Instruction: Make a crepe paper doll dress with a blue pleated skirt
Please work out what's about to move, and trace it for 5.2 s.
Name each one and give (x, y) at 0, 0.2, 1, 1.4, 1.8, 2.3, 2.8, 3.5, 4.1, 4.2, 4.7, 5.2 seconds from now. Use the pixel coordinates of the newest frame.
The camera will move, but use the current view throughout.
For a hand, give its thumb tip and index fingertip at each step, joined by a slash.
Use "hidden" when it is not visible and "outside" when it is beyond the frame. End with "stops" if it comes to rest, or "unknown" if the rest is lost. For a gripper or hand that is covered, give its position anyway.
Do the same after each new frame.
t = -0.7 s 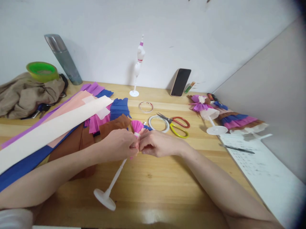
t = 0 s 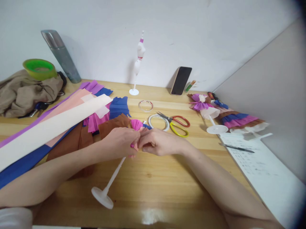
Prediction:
white doll stand with pink and peach paper dress: (131, 145) (130, 143) (128, 142) (130, 142) (132, 126) (135, 122) (133, 125) (136, 133) (139, 137) stops
brown crepe paper strip: (112, 124) (112, 124) (112, 124) (112, 124) (112, 124) (112, 124) (112, 124) (115, 130) (112, 127) (115, 125) (126, 131) (134, 130)
left hand: (132, 148)/(130, 146) (130, 137)/(125, 137) (130, 135)/(122, 133) (133, 144)/(123, 140) (138, 129)/(126, 122) (145, 123)/(139, 123) (147, 136)/(142, 132) (119, 126)/(118, 125) (110, 117)/(109, 118) (115, 118)/(113, 117) (135, 119)/(129, 117) (134, 136)/(134, 135)
right hand: (144, 147)/(140, 154) (144, 148)/(140, 156) (142, 150)/(139, 156) (134, 140)/(142, 150) (133, 130)/(144, 135) (142, 122)/(139, 125) (146, 127)/(134, 126) (139, 123)/(140, 131) (140, 129)/(149, 134) (140, 129)/(142, 126) (139, 129)/(138, 117) (152, 116)/(154, 110)

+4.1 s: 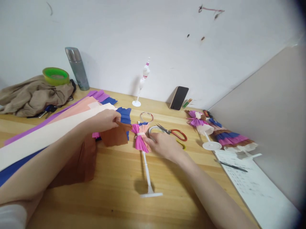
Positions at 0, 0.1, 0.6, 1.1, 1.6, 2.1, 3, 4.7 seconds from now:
brown crepe paper strip: (116, 134) (120, 132) (131, 139) (138, 139) (134, 129) (133, 142) (142, 176) (119, 187)
white tape roll: (155, 130) (155, 130) (155, 130) (155, 130) (155, 130) (155, 130) (155, 130) (163, 118)
left hand: (115, 125)/(114, 125) (120, 126)/(118, 125) (140, 129)/(134, 126) (137, 144)/(137, 143) (127, 132)/(121, 132) (126, 144)/(120, 142) (117, 211)/(106, 202) (123, 164)/(129, 161)
right hand: (142, 138)/(149, 144) (142, 138)/(144, 136) (143, 137)/(142, 127) (154, 127)/(155, 122) (159, 122)/(160, 125) (155, 140)/(160, 140) (165, 130)/(163, 126) (172, 125)/(170, 127)

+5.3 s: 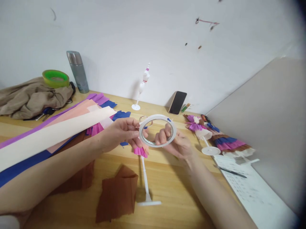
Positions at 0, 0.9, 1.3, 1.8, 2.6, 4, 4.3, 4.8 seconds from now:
white tape roll: (157, 131) (149, 142) (149, 143) (147, 112) (132, 105) (138, 109) (141, 123) (149, 156)
scissors with red and yellow handles: (176, 145) (176, 145) (176, 145) (176, 145) (177, 127) (176, 149) (170, 155) (170, 163)
left hand: (144, 134)/(140, 132) (150, 146)/(147, 146) (147, 148)/(148, 148) (136, 119)/(134, 113) (126, 102)/(123, 99) (134, 111)/(129, 105) (139, 117)/(136, 115) (151, 153)/(142, 150)
right hand: (175, 136)/(170, 137) (168, 145)/(165, 149) (154, 139)/(155, 141) (172, 121)/(172, 126) (174, 128)/(174, 122) (177, 147)/(180, 151) (167, 146)/(168, 147) (153, 142)/(143, 133)

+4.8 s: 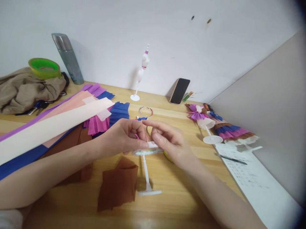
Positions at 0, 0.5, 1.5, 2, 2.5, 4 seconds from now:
white tape roll: (148, 148) (161, 133) (159, 127) (147, 102) (153, 112) (150, 110)
left hand: (150, 145)/(141, 142) (134, 109)/(141, 123) (149, 130)/(149, 135) (136, 112)/(141, 116) (142, 122)/(147, 125) (135, 113)/(137, 117)
right hand: (153, 134)/(141, 124) (172, 115)/(165, 119) (182, 107)/(164, 114) (164, 115)/(151, 125) (152, 126)/(155, 135) (178, 109)/(188, 124)

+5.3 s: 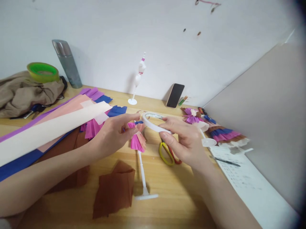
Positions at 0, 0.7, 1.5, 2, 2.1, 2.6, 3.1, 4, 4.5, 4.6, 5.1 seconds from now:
white tape roll: (157, 122) (155, 126) (157, 125) (158, 123) (159, 123) (155, 129) (155, 129) (153, 128) (149, 134) stops
left hand: (139, 128)/(144, 119) (136, 124)/(138, 123) (137, 131)/(148, 117) (140, 131)/(144, 125) (139, 129)/(142, 122) (137, 132)/(147, 124) (137, 132)/(145, 126) (137, 129)/(144, 128) (140, 134)/(147, 127) (142, 137)/(147, 132) (140, 139)/(147, 141)
right hand: (160, 132)/(152, 132) (166, 130)/(158, 134) (169, 129)/(160, 131) (180, 120)/(173, 130) (179, 119)/(172, 129) (169, 133)/(160, 137) (168, 132)/(158, 136) (165, 133)/(157, 137) (152, 137)/(146, 134) (148, 138)/(144, 132) (146, 145)/(153, 131)

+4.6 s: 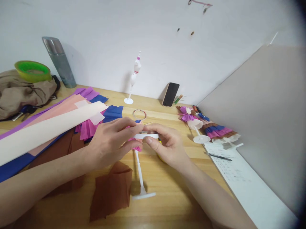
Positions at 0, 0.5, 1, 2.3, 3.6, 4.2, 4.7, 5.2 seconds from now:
white tape roll: (145, 135) (147, 134) (143, 135) (143, 130) (140, 127) (141, 130) (131, 115) (99, 86)
left hand: (138, 137)/(143, 131) (136, 138)/(143, 140) (133, 138)/(138, 143) (133, 136)/(145, 121) (135, 128)/(134, 129) (136, 129)/(132, 132) (119, 109)/(117, 116) (80, 74)/(76, 83)
right hand: (144, 137)/(140, 132) (142, 145)/(149, 130) (138, 147)/(139, 125) (150, 132)/(145, 134) (147, 130)/(139, 129) (149, 130)/(139, 131) (191, 136)/(179, 131) (121, 183)/(112, 179)

